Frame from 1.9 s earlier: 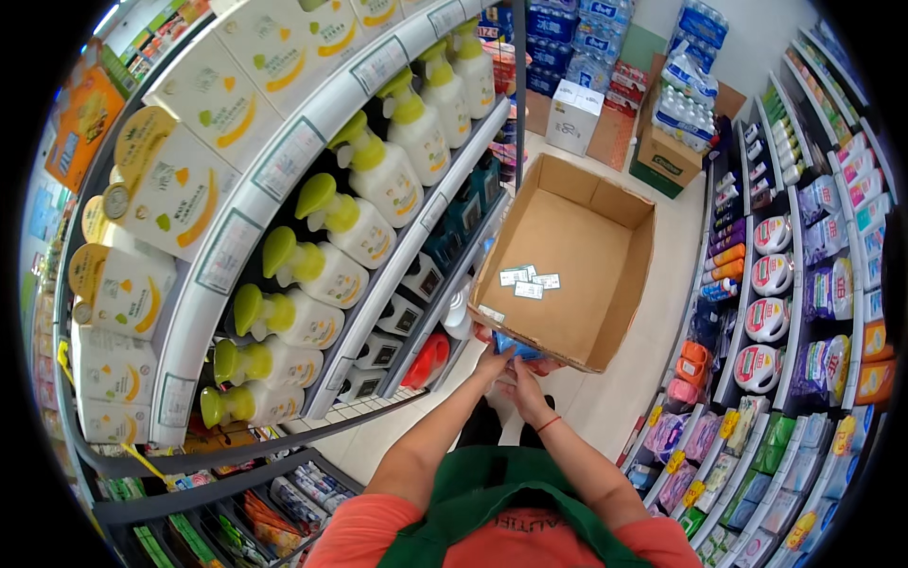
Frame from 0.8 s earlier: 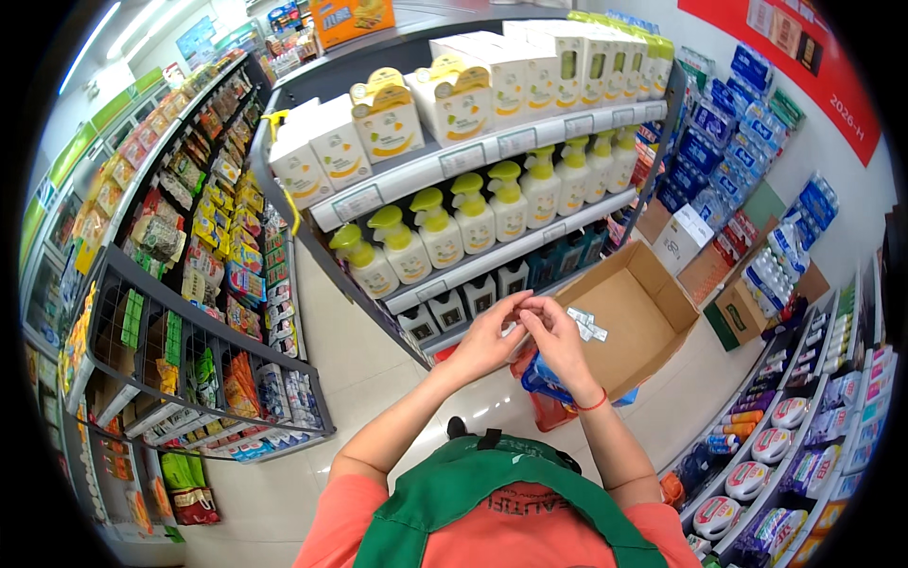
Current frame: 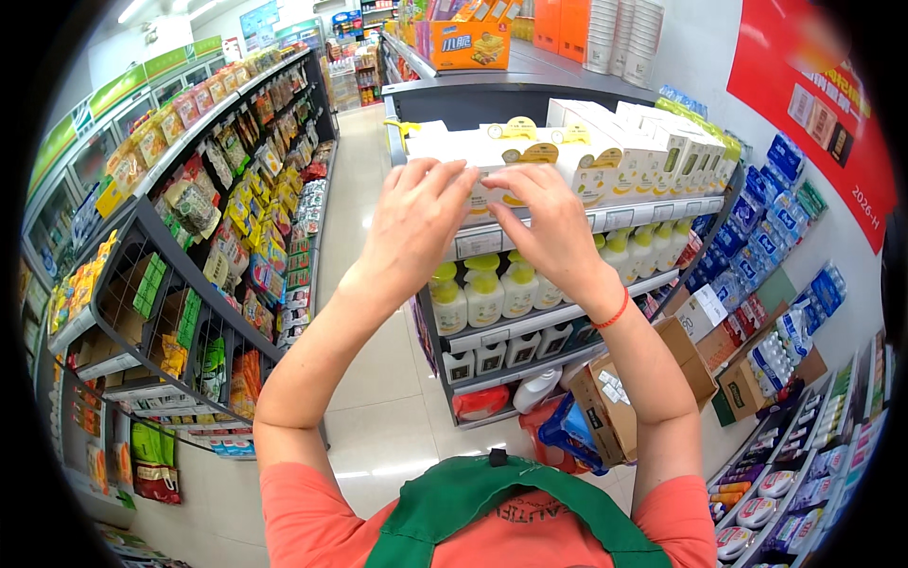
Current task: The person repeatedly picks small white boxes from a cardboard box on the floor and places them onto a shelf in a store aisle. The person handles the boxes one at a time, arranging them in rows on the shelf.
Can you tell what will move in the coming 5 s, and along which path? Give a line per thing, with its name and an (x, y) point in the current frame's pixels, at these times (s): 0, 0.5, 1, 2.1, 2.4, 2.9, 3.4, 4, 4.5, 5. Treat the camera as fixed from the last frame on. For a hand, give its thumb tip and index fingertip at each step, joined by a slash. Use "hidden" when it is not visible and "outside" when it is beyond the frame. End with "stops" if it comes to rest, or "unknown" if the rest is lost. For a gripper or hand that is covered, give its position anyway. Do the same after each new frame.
slim white product box: (477, 193) (455, 177) (457, 176) (489, 165) (571, 229) (660, 332) (624, 384) (602, 392) (589, 404) (591, 411)
left hand: (461, 213)/(477, 166) (438, 202)/(441, 168) (440, 201)/(442, 164) (490, 195)/(491, 123) (549, 258)/(571, 187) (643, 346)/(664, 307) (609, 386)/(627, 370) (587, 392)/(602, 379) (575, 403)/(585, 393) (577, 413)/(593, 399)
right hand: (498, 206)/(494, 185) (461, 200)/(458, 165) (457, 202)/(464, 166) (506, 194)/(504, 126) (579, 263)/(583, 189) (661, 353)/(677, 314) (619, 398)/(632, 375) (598, 403)/(609, 382) (587, 414)/(597, 395) (584, 422)/(599, 404)

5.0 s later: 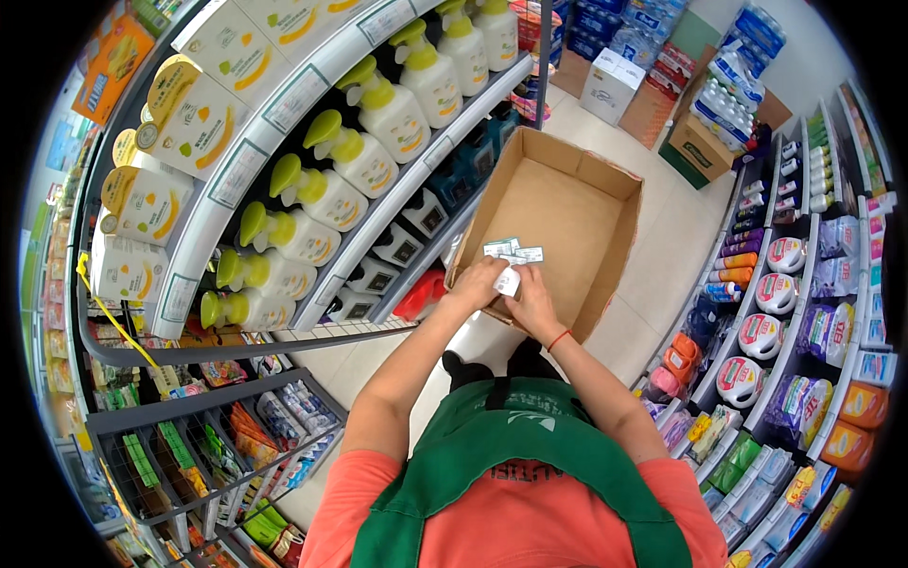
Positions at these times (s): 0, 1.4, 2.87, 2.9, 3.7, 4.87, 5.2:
slim white product box: (508, 281) (537, 223) stops
slim white product box: (132, 267) (132, 267) (119, 253) (119, 252) (77, 321) (582, 218) (571, 225)
left hand: (496, 288)/(506, 262) (501, 232)/(504, 206) (139, 274)/(111, 253) (137, 273)/(109, 253) (107, 325)/(57, 304) (560, 236)/(572, 190) (551, 239)/(562, 206)
right hand: (508, 296)/(514, 268) (512, 231)/(510, 204) (144, 257)/(110, 232) (145, 257)/(110, 231) (111, 307)/(55, 279) (586, 239)/(593, 199) (574, 244)/(579, 215)

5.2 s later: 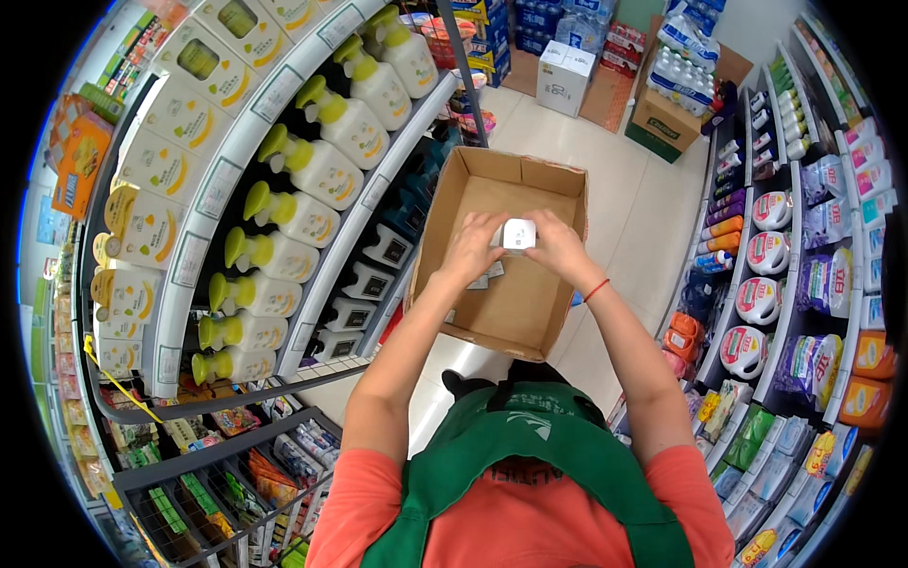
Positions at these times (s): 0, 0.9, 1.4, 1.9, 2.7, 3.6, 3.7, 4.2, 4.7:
slim white product box: (519, 234) (515, 237) (499, 242) stops
white box with gold scalloped tab: (125, 297) (125, 297) (125, 297) (125, 297) (125, 297) (123, 291) (120, 296) (104, 321) (196, 261)
left hand: (503, 252)/(507, 217) (500, 252)/(504, 218) (452, 248)/(439, 209) (316, 290)/(280, 252) (152, 332)/(112, 322) (147, 316)/(116, 302) (144, 317)/(112, 304) (136, 343)/(97, 334) (230, 285)/(177, 259)
right hand: (527, 252)/(527, 222) (520, 251)/(520, 222) (455, 244)/(452, 209) (311, 290)/(291, 245) (147, 319)/(125, 276) (149, 300)/(129, 243) (145, 305)/(124, 250) (141, 314)/(113, 270) (259, 253)/(251, 202)

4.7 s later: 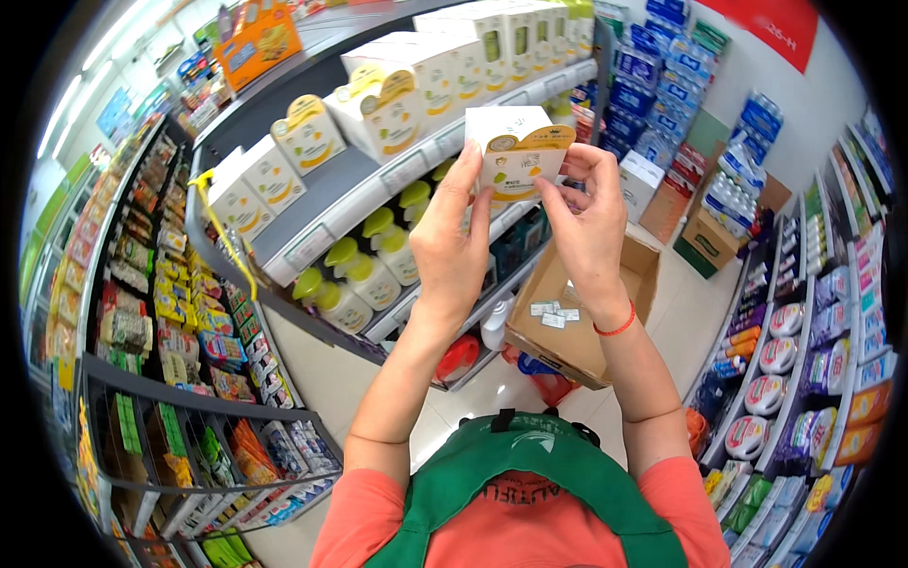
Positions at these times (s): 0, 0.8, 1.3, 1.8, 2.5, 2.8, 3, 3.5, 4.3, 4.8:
white box with gold scalloped tab: (516, 153) (616, 231) (598, 247) (588, 257) stops
left hand: (486, 193)/(477, 147) (593, 243)/(594, 221) (574, 257)/(576, 245) (568, 273)/(565, 262) (569, 284)/(561, 267) (574, 268)/(566, 248) (562, 256)/(554, 229) (486, 229)/(473, 192) (388, 165)/(355, 130) (393, 155)/(359, 122)
right hand: (537, 181)/(563, 149) (618, 253)/(630, 234) (600, 270)/(606, 253) (588, 288)/(595, 271) (584, 295)/(596, 278) (579, 272)/(586, 256) (566, 254)/(574, 234) (495, 225)/(499, 187) (402, 148)/(421, 99) (404, 136)/(425, 93)

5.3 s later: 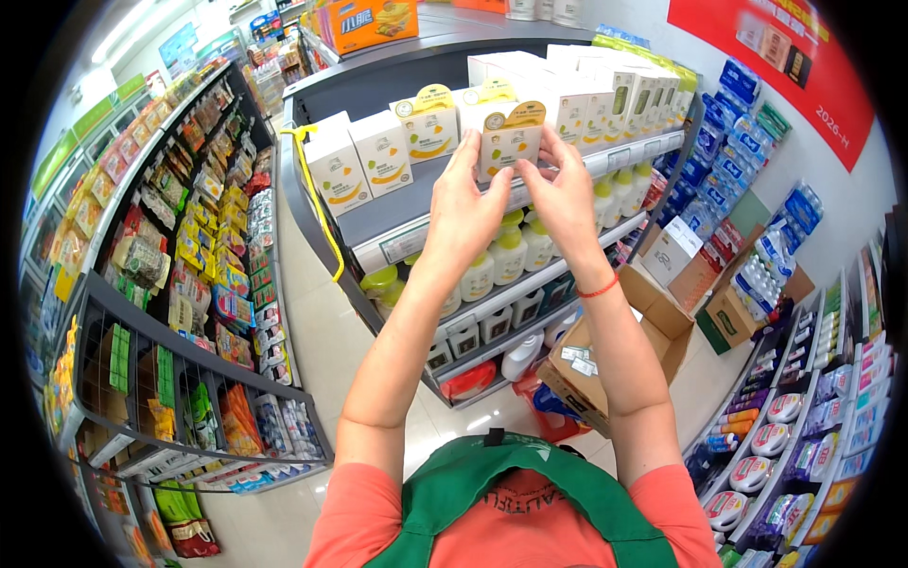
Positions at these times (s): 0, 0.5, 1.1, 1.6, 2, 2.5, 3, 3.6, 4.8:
white box with gold scalloped tab: (509, 141) (534, 134) (673, 221) (688, 294) (662, 327) (646, 335) (636, 337) (650, 332) (650, 329)
left hand: (503, 172)/(469, 128) (520, 180)/(495, 117) (645, 250)/(651, 203) (666, 305)/(671, 278) (640, 334)/(648, 315) (627, 340)/(632, 327) (622, 347)/(621, 329) (637, 340)/(637, 324) (566, 233)/(563, 186)
right hand: (518, 162)/(540, 125) (545, 164)/(572, 123) (672, 247)/(695, 223) (686, 312)/(701, 299) (660, 337)/(673, 331) (642, 342)/(652, 340) (631, 351)/(640, 350) (643, 342)/(653, 330) (581, 230)/(584, 191)

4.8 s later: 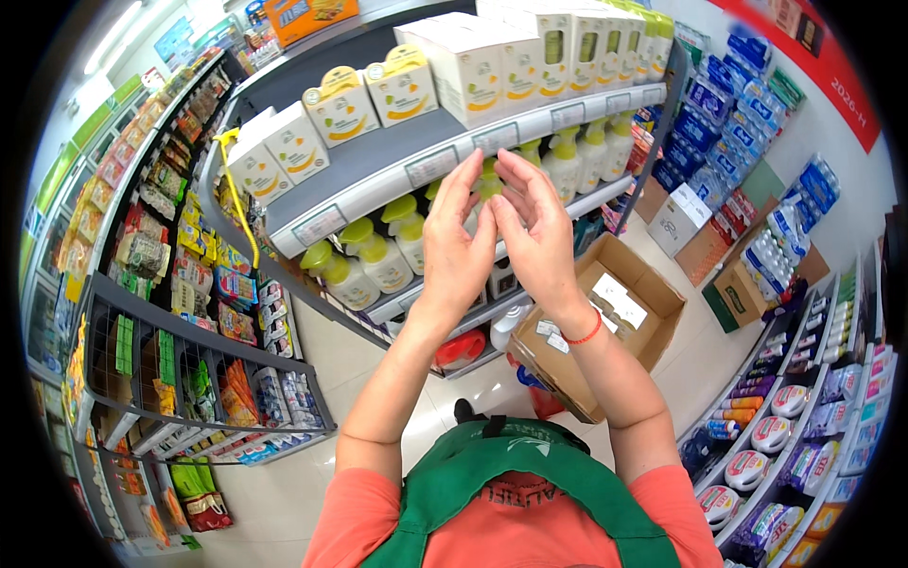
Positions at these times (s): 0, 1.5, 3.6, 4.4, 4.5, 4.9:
white box with yellow scalloped tab: (402, 88) (401, 88) (655, 244) (618, 283) stops
left hand: (487, 204)/(479, 152) (394, 121)/(370, 93) (621, 257)/(630, 228) (592, 286)/(600, 274) (591, 287)/(599, 275) (586, 291)/(594, 278)
right hand: (498, 201)/(503, 156) (415, 111)/(440, 67) (653, 276)/(670, 252) (614, 313)/(629, 293) (612, 315)/(628, 294) (605, 317)/(624, 297)

